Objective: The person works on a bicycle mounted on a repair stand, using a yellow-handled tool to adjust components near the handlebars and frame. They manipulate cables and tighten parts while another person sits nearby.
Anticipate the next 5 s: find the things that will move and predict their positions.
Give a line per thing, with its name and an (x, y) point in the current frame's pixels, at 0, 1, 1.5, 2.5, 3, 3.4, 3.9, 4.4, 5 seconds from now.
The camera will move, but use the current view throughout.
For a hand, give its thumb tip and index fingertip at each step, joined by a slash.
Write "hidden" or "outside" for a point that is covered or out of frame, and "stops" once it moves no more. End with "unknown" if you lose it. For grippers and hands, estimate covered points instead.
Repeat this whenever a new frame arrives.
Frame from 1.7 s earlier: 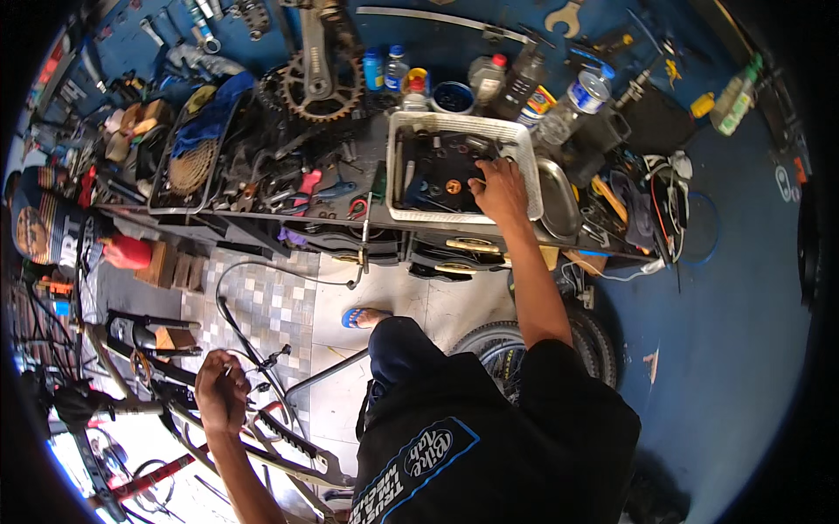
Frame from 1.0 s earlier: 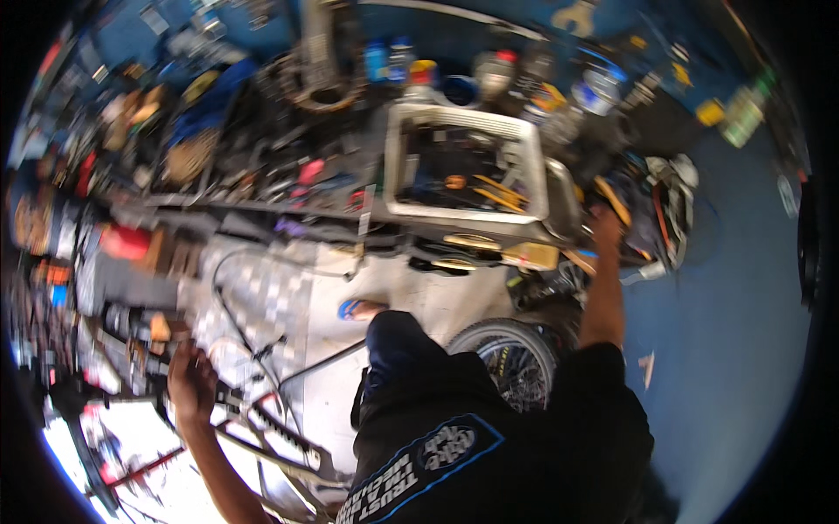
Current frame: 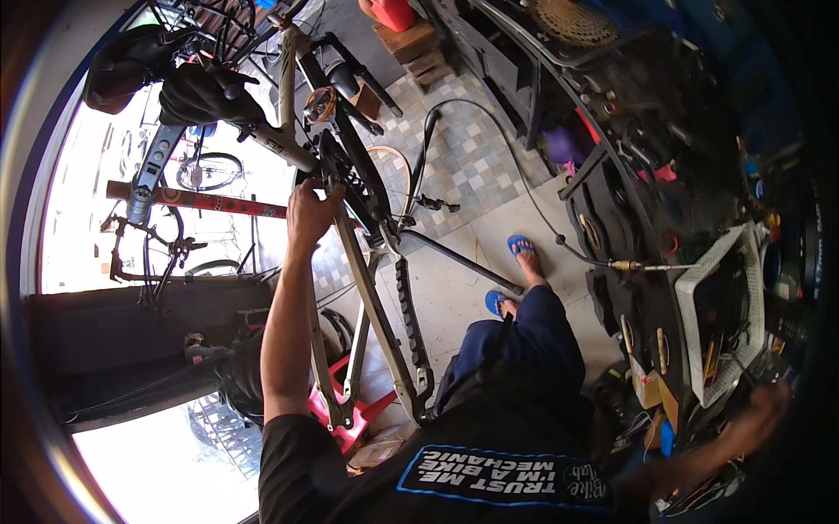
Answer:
yellow folding hex key set: (709, 360) (709, 360) (709, 360) (709, 360) (709, 360) (709, 360) (711, 346) (740, 361) (528, 278)
long L-shaped metal hex key: (745, 372) (382, 131) (370, 122) (357, 185) (407, 128) (427, 136) (468, 211) (444, 192) (469, 242)
left hand: (340, 190)/(321, 190) (350, 202)/(332, 206) (353, 202)/(334, 203) (356, 194)/(337, 199) (315, 183)/(310, 182) (425, 201)/(422, 160) (454, 227)/(434, 246) (434, 210)/(430, 239) (504, 289)/(474, 240)
right hand: (759, 360)/(765, 345) (367, 189)/(365, 184) (368, 185)/(363, 181) (359, 171)/(363, 189) (407, 122)/(400, 139) (435, 157)/(426, 147) (702, 347)/(716, 340) (745, 330)/(753, 321) (571, 211)/(536, 187)

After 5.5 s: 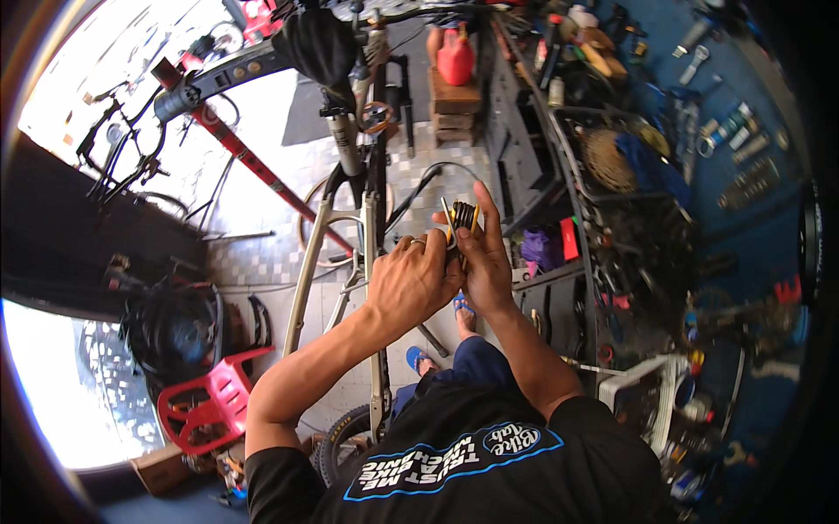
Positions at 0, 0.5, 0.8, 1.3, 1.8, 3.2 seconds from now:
yellow folding hex key set: (463, 223) (427, 217) (422, 216) (360, 219) (326, 167) (445, 194)
long L-shaped metal hex key: (414, 246) (342, 197) (309, 174) (337, 221) (361, 207) (324, 208)
left hand: (451, 263)/(432, 254) (397, 224)/(391, 221) (312, 175)/(319, 193) (315, 180)/(327, 189) (341, 184)/(333, 185) (333, 195)/(334, 206)
right hand: (464, 228)/(471, 190) (414, 237)/(398, 216) (413, 242)/(405, 226) (352, 253)/(357, 238) (348, 185)/(350, 182) (443, 204)/(445, 201)

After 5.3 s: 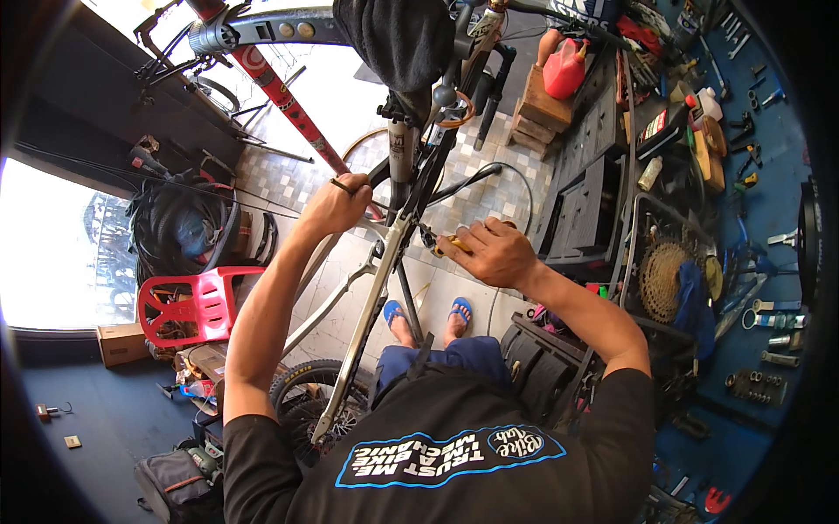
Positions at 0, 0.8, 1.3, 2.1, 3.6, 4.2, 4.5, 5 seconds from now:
yellow folding hex key set: (455, 245) (458, 234) (472, 260) (472, 260) (468, 246) (464, 242) stops
right hand: (458, 251)/(444, 238) (451, 245)/(448, 222) (444, 235)/(451, 238) (437, 244)/(448, 247) (450, 244)/(455, 241) (453, 256)/(464, 223) (452, 240)/(456, 219) (446, 240)/(452, 231)

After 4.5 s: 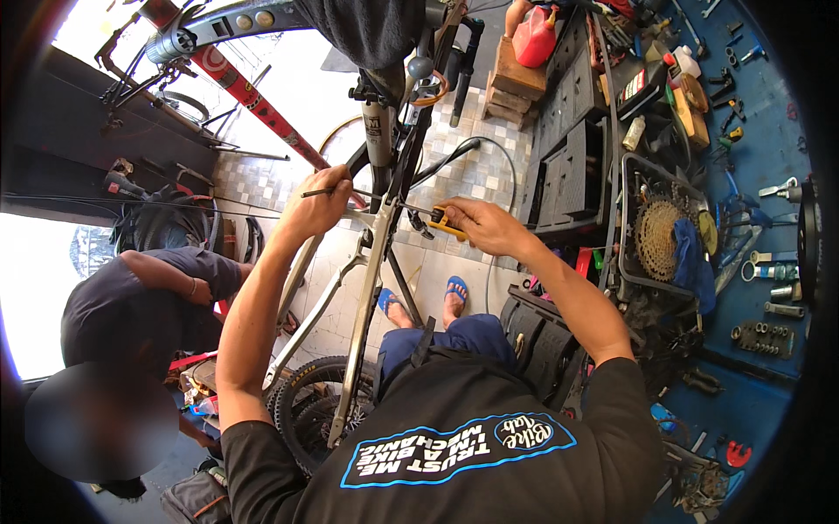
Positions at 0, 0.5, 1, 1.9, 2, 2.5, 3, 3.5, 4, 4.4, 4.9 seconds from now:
yellow folding hex key set: (448, 224) (449, 227) (444, 221) (438, 216) (434, 222) (444, 220) (435, 221) (445, 224) (444, 213) (446, 230) (461, 240)
long L-shaped metal hex key: (317, 193) (317, 194) (315, 196) (317, 196) (316, 197) (321, 194) (320, 198) (320, 222) stops
left hand: (346, 180)/(341, 186) (344, 182)/(339, 187) (343, 182)/(339, 188) (346, 182)/(342, 188) (345, 184)/(341, 189) (346, 183)/(342, 188) (347, 185)/(345, 189) (347, 196)/(345, 195) stops
right hand: (442, 225)/(442, 203) (435, 226)/(440, 215) (432, 231)/(439, 221) (435, 221)/(436, 208) (430, 228)/(435, 218) (434, 224)/(437, 215) (433, 210)/(432, 222) (427, 233)/(446, 201) (439, 224)/(440, 199) (438, 246)/(446, 219) (444, 200)/(429, 230)

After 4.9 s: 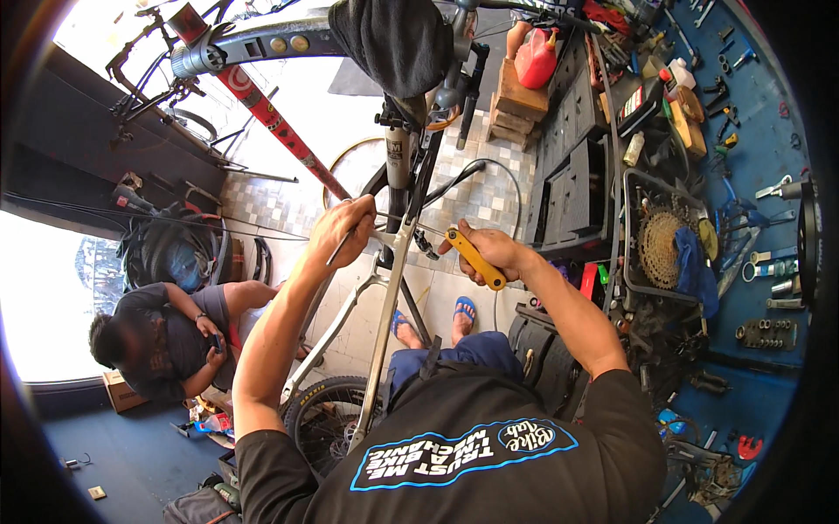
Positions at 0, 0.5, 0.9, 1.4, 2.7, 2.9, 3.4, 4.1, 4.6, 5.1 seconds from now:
yellow folding hex key set: (475, 258) (462, 234) (474, 261) (462, 235) (445, 241) (446, 241) (451, 258) (476, 245) (459, 278) (524, 292)
long L-shaped metal hex key: (341, 244) (341, 246) (340, 246) (339, 245) (363, 220) (360, 220) (359, 220) (356, 188) (459, 221) (514, 247)
left hand: (367, 219)/(365, 217) (367, 218)/(365, 218) (367, 219)/(365, 217) (368, 217)/(367, 218) (353, 236)/(360, 235) (352, 243)/(349, 239) (356, 246)/(349, 243) (349, 204)/(353, 216) (443, 247)/(444, 231) (430, 192)/(479, 221)
right hand: (459, 220)/(444, 249) (455, 246)/(456, 222) (443, 267)/(449, 232) (455, 246)/(454, 225) (431, 237)/(444, 236) (426, 241)/(439, 242) (427, 247)/(436, 251) (453, 246)/(471, 246) (477, 241)/(427, 212) (549, 250)/(523, 256)

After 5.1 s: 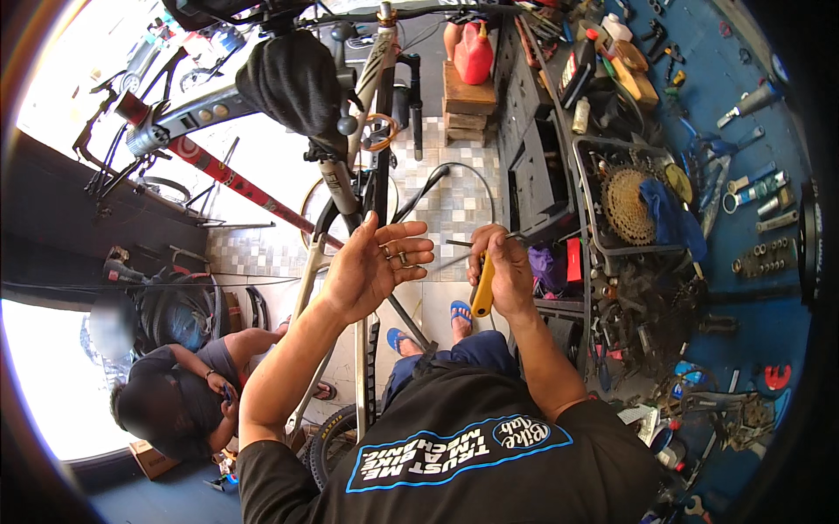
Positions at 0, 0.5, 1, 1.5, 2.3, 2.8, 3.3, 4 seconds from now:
yellow folding hex key set: (484, 284) (485, 298) (433, 303) (443, 288) (443, 291) (445, 293) stops
long L-shaped metal hex key: (464, 244) (462, 267) (405, 279) hidden hidden hidden hidden hidden
left hand: (369, 211)/(423, 227) (399, 279)/(420, 264) (297, 240)/(299, 239) (330, 241)/(328, 235) stops
right hand: (498, 238)/(476, 250) (495, 243)/(482, 274) (418, 253)/(424, 279) (429, 238)/(442, 268) (428, 245)/(444, 273) (430, 250)/(447, 276) (430, 250)/(442, 277) (434, 253)/(452, 279)

